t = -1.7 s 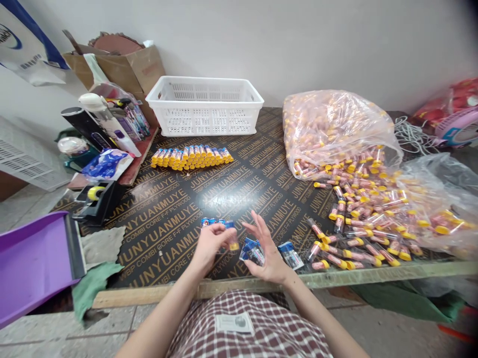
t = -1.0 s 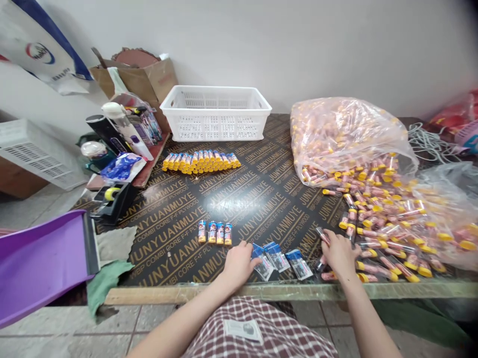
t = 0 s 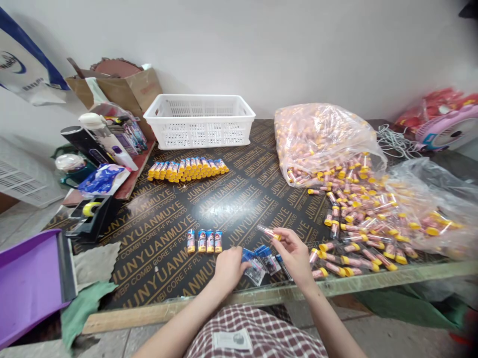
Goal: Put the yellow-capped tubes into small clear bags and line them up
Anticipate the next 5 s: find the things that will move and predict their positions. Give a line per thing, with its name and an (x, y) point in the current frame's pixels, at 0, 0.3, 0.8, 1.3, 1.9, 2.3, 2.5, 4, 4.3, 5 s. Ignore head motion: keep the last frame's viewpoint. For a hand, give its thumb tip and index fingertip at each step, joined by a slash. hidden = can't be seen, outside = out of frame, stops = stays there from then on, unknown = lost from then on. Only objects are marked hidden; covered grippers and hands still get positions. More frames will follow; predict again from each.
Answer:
yellow-capped tube: (268, 233) (269, 236) (260, 236) (249, 246) (245, 250) (253, 257) (251, 258) (183, 243) stops
clear bag with blue print: (253, 268) (254, 268) (236, 235) (234, 236) (244, 247) (252, 254) (250, 255) (183, 241) stops
yellow-capped tube: hidden hidden hidden hidden hidden hidden hidden hidden (322, 247) (301, 241)
left hand: (248, 262)/(242, 259) (245, 260)/(245, 262) (235, 232)/(234, 236) (228, 228)/(230, 234) (249, 248)/(249, 248) (252, 248)/(256, 253) (253, 250)/(255, 252) (238, 258)/(233, 257) unknown
right hand: (275, 239)/(273, 233) (274, 242)/(272, 236) (269, 249)/(266, 237) (259, 258)/(253, 247) (256, 259)/(256, 233) (258, 274)/(252, 236) (257, 274)/(252, 236) (309, 246)/(313, 244) (310, 253)/(311, 246) (300, 244)/(291, 235)

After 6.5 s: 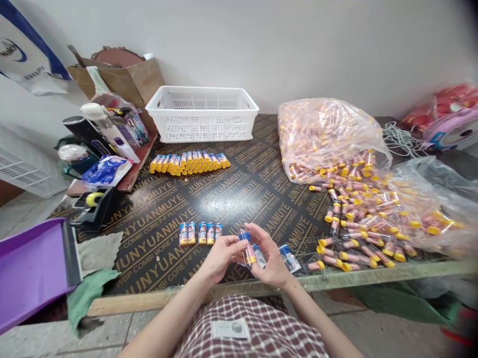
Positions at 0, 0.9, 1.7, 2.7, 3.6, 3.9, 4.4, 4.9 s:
yellow-capped tube: (248, 249) (178, 228) (176, 234) (176, 234) (176, 234) (176, 234) (176, 234) (182, 232)
clear bag with blue print: (247, 246) (178, 225) (176, 232) (176, 232) (176, 232) (176, 232) (176, 232) (182, 230)
yellow-capped tube: hidden hidden (316, 263) (253, 233) (247, 250) (247, 250) (214, 235) (175, 233)
clear bag with blue print: hidden hidden (252, 259) (233, 226) (246, 247) (246, 247) (213, 233) (175, 230)
left hand: (249, 242)/(249, 248) (188, 225)/(181, 228) (248, 253)/(246, 252) (226, 220)/(226, 226) (253, 245)/(251, 247) (252, 245)/(251, 247) (215, 230)/(208, 234) (185, 228)/(175, 236)
right hand: (253, 262)/(252, 226) (272, 240)/(277, 215) (320, 265)/(312, 263) (261, 246)/(256, 233) (254, 267)/(250, 230) (254, 267)/(251, 229) (240, 255)/(247, 219) (221, 233)/(218, 221)

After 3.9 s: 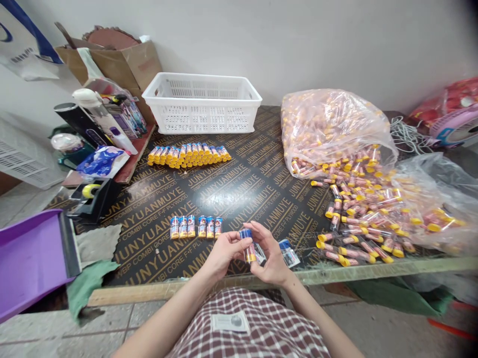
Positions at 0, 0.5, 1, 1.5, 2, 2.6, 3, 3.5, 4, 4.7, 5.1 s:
yellow-capped tube in blue sleeve: (191, 227) (194, 225) (196, 224) (201, 221) stops
yellow-capped tube: (183, 227) (183, 227) (189, 224) (195, 222) stops
clear bag with blue print: (183, 225) (183, 225) (189, 222) (195, 220) stops
yellow-capped tube: (175, 228) (175, 228) (182, 226) (188, 222) stops
clear bag with blue print: (175, 226) (175, 226) (182, 224) (188, 221) stops
yellow-capped tube: (248, 246) (214, 229) (175, 227) (183, 220) (179, 224) stops
clear bag with blue print: (247, 243) (213, 227) (175, 224) (183, 219) (179, 222) stops
yellow-capped tube: hidden hidden hidden hidden hidden (286, 235) (282, 231) (253, 242) (238, 241) (243, 250) (241, 249)
clear bag with blue print: hidden hidden hidden hidden (251, 256) (251, 256) (240, 231) (234, 229) (233, 234) (243, 247) (240, 246)
yellow-capped tube: hidden hidden hidden hidden (318, 242) (283, 228) (285, 222) (284, 227) stops
yellow-capped tube: hidden hidden hidden hidden (320, 235) (285, 220) (301, 185) stops
left hand: (253, 240)/(251, 242) (215, 224)/(208, 228) (184, 221)/(175, 229) (190, 219)/(187, 219) (245, 250)/(241, 251) (243, 248)/(239, 250) (237, 228)/(234, 229) (227, 221)/(228, 227) (236, 226)/(231, 224) (248, 239)/(248, 244) (246, 238)/(247, 245)
right hand: (254, 262)/(252, 224) (240, 249)/(248, 214) (220, 227)/(218, 215) (281, 223)/(278, 208) (325, 251)/(314, 232) (282, 237)/(281, 224) (274, 232)/(274, 231) (247, 242)/(248, 237) (250, 252)/(247, 237) (252, 264)/(246, 226) (251, 265)/(246, 226)

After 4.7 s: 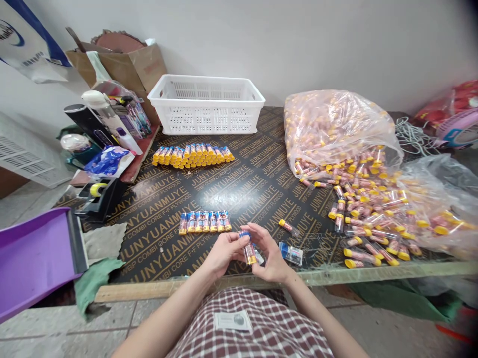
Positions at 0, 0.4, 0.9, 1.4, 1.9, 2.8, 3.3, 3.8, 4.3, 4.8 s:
yellow-capped tube: (248, 249) (246, 248) (218, 234) (177, 224) stops
clear bag with blue print: (247, 246) (245, 245) (217, 232) (177, 222) stops
yellow-capped tube: (288, 228) (288, 228) (288, 228) (288, 228) (287, 226) (258, 227) (264, 225) (256, 226) (241, 231) (249, 246)
clear bag with blue print: hidden hidden hidden hidden (252, 257) (234, 221) (251, 256) (231, 222) (234, 223) (248, 243)
left hand: (251, 238)/(252, 244) (250, 238)/(250, 244) (221, 222)/(216, 229) (184, 211)/(178, 219) (245, 250)/(243, 252) (231, 219)/(228, 221) (237, 249)/(241, 250) (229, 215)/(228, 220) (230, 216)/(232, 216) (253, 242)/(255, 244)
right hand: (255, 264)/(250, 226) (255, 264)/(250, 225) (253, 253)/(264, 215) (282, 229)/(290, 210) (287, 226)/(285, 217) (267, 240)/(265, 232) (272, 237)/(270, 229) (265, 240)/(264, 231) (255, 245)/(248, 238) (256, 260)/(251, 225)

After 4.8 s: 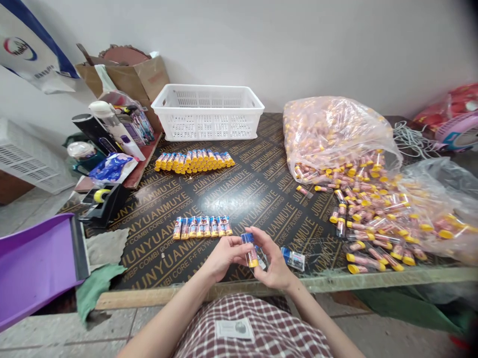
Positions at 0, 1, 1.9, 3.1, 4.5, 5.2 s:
yellow-capped tube: (250, 251) (218, 237) (176, 226) stops
clear bag with blue print: (249, 248) (217, 235) (177, 224) stops
yellow-capped tube: (305, 192) (305, 192) (305, 192) (259, 229) (247, 250) (247, 247)
clear bag with blue print: hidden hidden hidden (236, 227) (247, 247) (246, 244)
left hand: (254, 247)/(256, 250) (223, 230)/(218, 233) (175, 219)/(173, 226) (231, 222)/(230, 226) (251, 244)/(249, 249) (247, 240)/(247, 246)
right hand: (257, 266)/(252, 230) (239, 249)/(245, 218) (241, 214)/(242, 208) (265, 239)/(263, 230) (254, 265)/(249, 228) (254, 259)/(251, 223)

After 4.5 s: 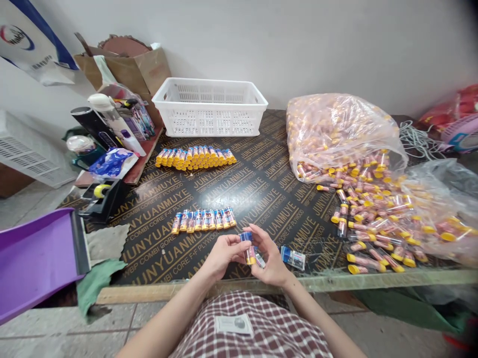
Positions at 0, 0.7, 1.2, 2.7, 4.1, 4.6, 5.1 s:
yellow-capped tube: (249, 250) (248, 246) (239, 215) stops
clear bag with blue print: (248, 247) (247, 243) (238, 213) stops
yellow-capped tube: hidden hidden hidden (290, 233) (246, 245) (251, 250) (250, 250)
clear bag with blue print: hidden hidden hidden (239, 231) (245, 241) (250, 247) (250, 247)
left hand: (252, 243)/(250, 248) (248, 239)/(248, 244) (248, 257)/(244, 254) (237, 226)/(234, 228) (248, 237)/(249, 237) (254, 244)/(254, 247) (255, 246)/(253, 249)
right hand: (254, 264)/(251, 227) (254, 258)/(252, 222) (239, 226)/(229, 204) (286, 236)/(281, 228) (256, 257)/(253, 230) (257, 265)/(252, 227) (256, 266)/(253, 227)

